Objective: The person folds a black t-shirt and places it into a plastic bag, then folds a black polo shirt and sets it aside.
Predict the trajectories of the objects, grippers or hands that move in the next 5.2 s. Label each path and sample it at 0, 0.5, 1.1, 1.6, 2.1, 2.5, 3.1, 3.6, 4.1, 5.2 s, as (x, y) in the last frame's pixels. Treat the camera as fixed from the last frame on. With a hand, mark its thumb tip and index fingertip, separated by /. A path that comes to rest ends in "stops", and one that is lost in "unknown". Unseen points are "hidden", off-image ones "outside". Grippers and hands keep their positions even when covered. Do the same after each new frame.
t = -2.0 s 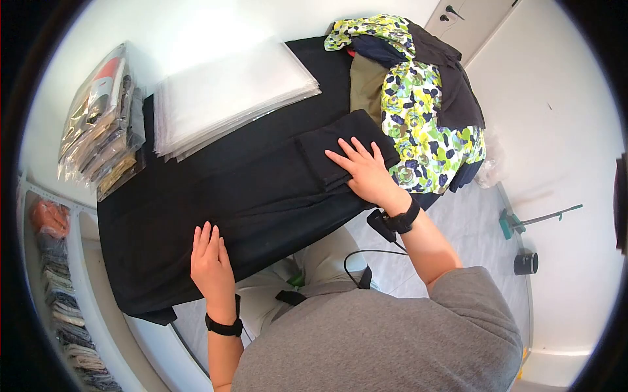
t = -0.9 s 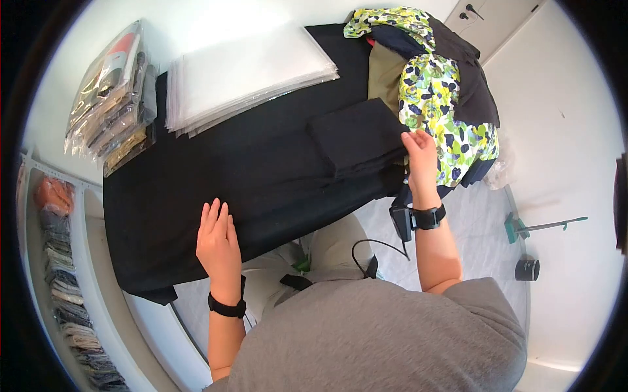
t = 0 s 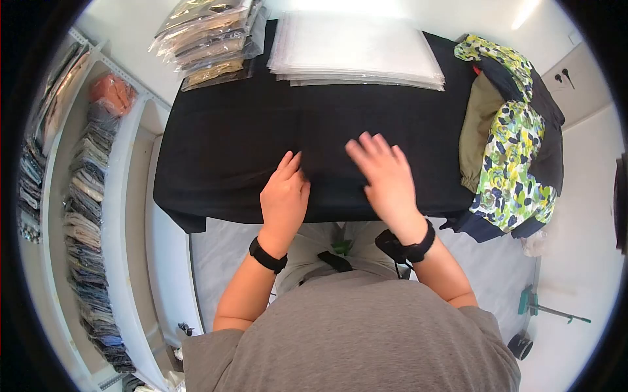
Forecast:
black garment: (319, 152) (299, 152) (292, 153) (289, 158) (283, 150) (282, 151) (281, 149) (285, 136) (348, 143) (341, 148)
left hand: (303, 176)/(305, 164) (290, 169)/(284, 150) (179, 193)/(171, 189) (182, 184)/(190, 173) (180, 197)/(164, 190) (179, 190)/(183, 168) (179, 184)/(169, 175) (191, 130)/(186, 119) (329, 194)/(341, 151) (299, 149)/(291, 139)
right hand: (373, 175)/(360, 144) (325, 186)/(306, 155) unknown

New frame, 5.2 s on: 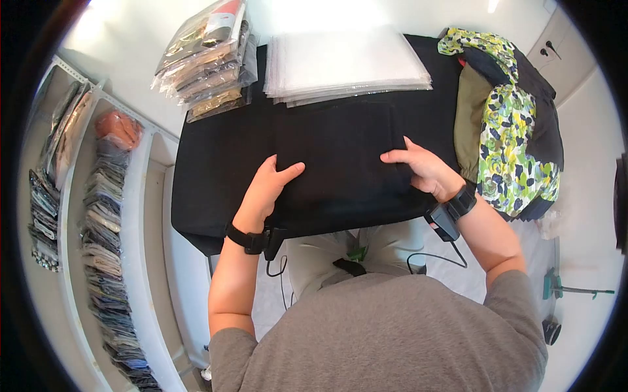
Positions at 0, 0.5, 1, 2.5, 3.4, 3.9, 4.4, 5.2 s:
black garment: (339, 159) (356, 166) (368, 169) (398, 163) (445, 171) (499, 191) (454, 198) (397, 200)
clear plastic bag: hidden hidden hidden (351, 60) (353, 62) (374, 111) (369, 118) (362, 107)
left hand: (301, 165)/(293, 157) (319, 197)/(311, 160) (325, 183)/(314, 188) (295, 89)/(295, 79) (339, 121)/(332, 122) (373, 165)/(373, 146) (361, 187)/(366, 162) (329, 159)/(351, 130)
right hand: (384, 156)/(382, 143) (403, 184)/(397, 159) (418, 145)/(409, 152) (444, 157)/(431, 155) (483, 172)/(468, 164) (531, 205)/(519, 192) (491, 200)/(476, 192) (432, 169)/(412, 175)

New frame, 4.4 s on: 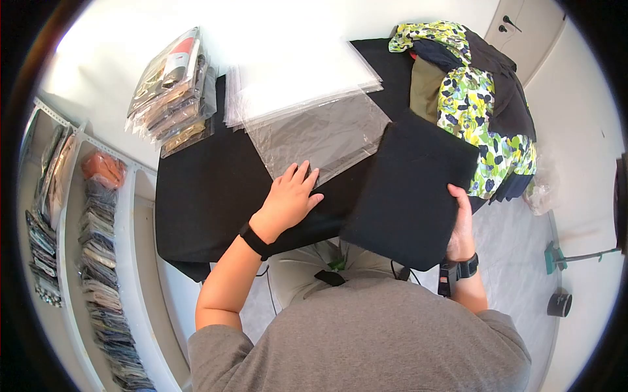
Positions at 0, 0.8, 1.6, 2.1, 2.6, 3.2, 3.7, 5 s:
black garment: (410, 191) (350, 203) (349, 198) (350, 198) (348, 197) (340, 188) (332, 172) (311, 167)
clear plastic bag: (314, 129) (302, 121) (301, 115) (299, 117) (294, 116) (302, 125) (290, 127) (280, 137)
left hand: (317, 196)/(318, 172) (280, 175)/(295, 144) (277, 167)/(290, 149) (288, 163)/(311, 132) (294, 155)/(315, 121) (268, 183)/(263, 179) (280, 196)/(274, 204) (264, 214)/(259, 218)
right hand: (450, 185)/(433, 181) (381, 167)/(363, 176) (374, 153)/(356, 171) (364, 145)/(345, 163) (357, 145)/(339, 163) (362, 138)/(347, 158) (366, 132)/(348, 145) (331, 151)/(330, 149)

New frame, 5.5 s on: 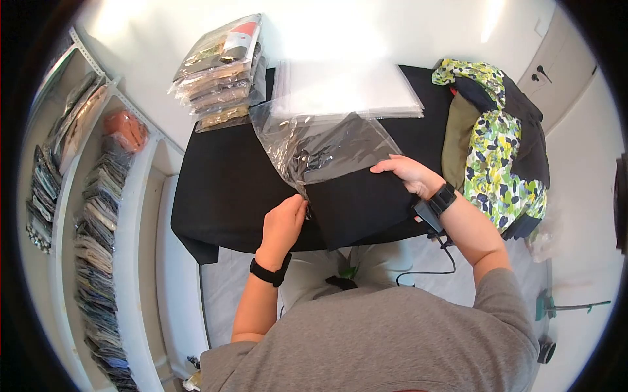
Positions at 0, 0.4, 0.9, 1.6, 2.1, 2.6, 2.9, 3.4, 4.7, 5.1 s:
black garment: (355, 178) (345, 160) (358, 152) (377, 153) (374, 161) (373, 155) (368, 153) (369, 152) (362, 154) (357, 145)
clear plastic bag: (326, 142) (317, 141) (348, 151) (375, 153) (376, 168) (376, 169) (372, 168) (373, 177) (372, 187) (362, 183)
left hand: (305, 203)/(298, 208) (302, 216)/(296, 224) (329, 214)/(322, 224) (369, 228)/(359, 238) (365, 251)/(354, 254) (364, 264)/(352, 267) (356, 268)/(344, 269) (346, 203)/(347, 215) (334, 181)/(328, 192) (321, 169)/(317, 170)
right hand: (375, 168)/(369, 165) (358, 145)/(353, 146) (370, 140)/(378, 135) (390, 143)/(397, 140) (393, 151)/(379, 152) (375, 162)/(370, 158) (380, 146)/(365, 149) (413, 140)/(388, 151) (409, 158)/(408, 161) (408, 168)/(407, 165)

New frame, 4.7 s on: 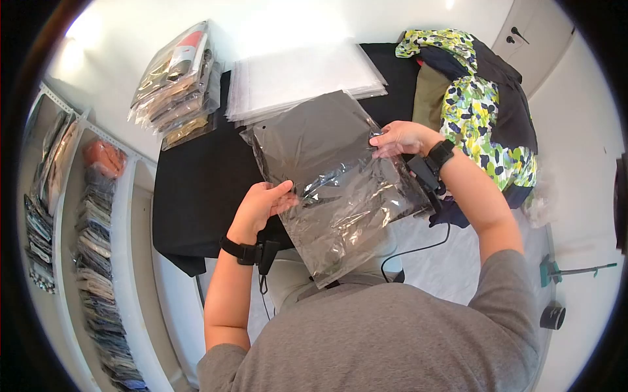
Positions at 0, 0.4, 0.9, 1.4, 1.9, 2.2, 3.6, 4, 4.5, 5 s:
black garment: (319, 145) (310, 137) (303, 145) (304, 155) (304, 163) (305, 165) (292, 163) (293, 162) (304, 162) (296, 164)
clear plastic bag: (334, 178) (321, 176) (315, 181) (308, 177) (304, 168) (308, 161) (295, 161) (294, 160) (304, 159) (296, 159)
left hand: (289, 179)/(287, 191) (274, 170)/(270, 171) (242, 216)/(238, 191) (254, 216)/(258, 205) (245, 209)/(252, 213) (238, 194)/(250, 214) (293, 203)/(292, 169) (292, 201)/(292, 169) (290, 199)/(288, 168) (287, 195)/(281, 162)
right hand: (370, 141)/(371, 144) (371, 152)/(370, 148) (395, 182)/(392, 161) (384, 192)/(374, 183) (384, 180)/(380, 181) (387, 170)/(383, 183) (326, 183)/(310, 163) (327, 180)/(312, 160) (373, 146)/(371, 155) (316, 180)/(301, 161)

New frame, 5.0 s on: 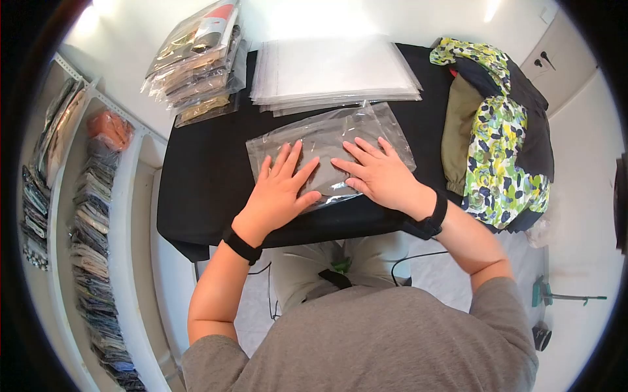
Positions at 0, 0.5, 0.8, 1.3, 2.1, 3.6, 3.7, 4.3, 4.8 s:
black garment: (329, 162) (315, 157) (316, 155) (325, 162) (311, 135) (313, 158) (304, 145) (177, 6) (184, 23)
clear plastic bag: (330, 157) (316, 154) (317, 152) (325, 159) (311, 129) (313, 158) (303, 143) (177, 6) (184, 23)
left hand: (318, 195)/(315, 158) (315, 195)/(314, 156) (315, 195)/(314, 157) (292, 232)/(289, 178) (237, 140)/(249, 130) (260, 175)/(272, 171) (244, 168)/(255, 159) (161, 32)/(164, 30) (170, 31)/(177, 31)
right hand: (351, 182)/(337, 160) (351, 182)/(333, 156) (353, 180)/(336, 154) (389, 190)/(375, 157) (371, 155)/(368, 129) (387, 159)/(385, 153) (393, 138)/(383, 136) (383, 180)/(386, 166) (383, 180)/(385, 165)

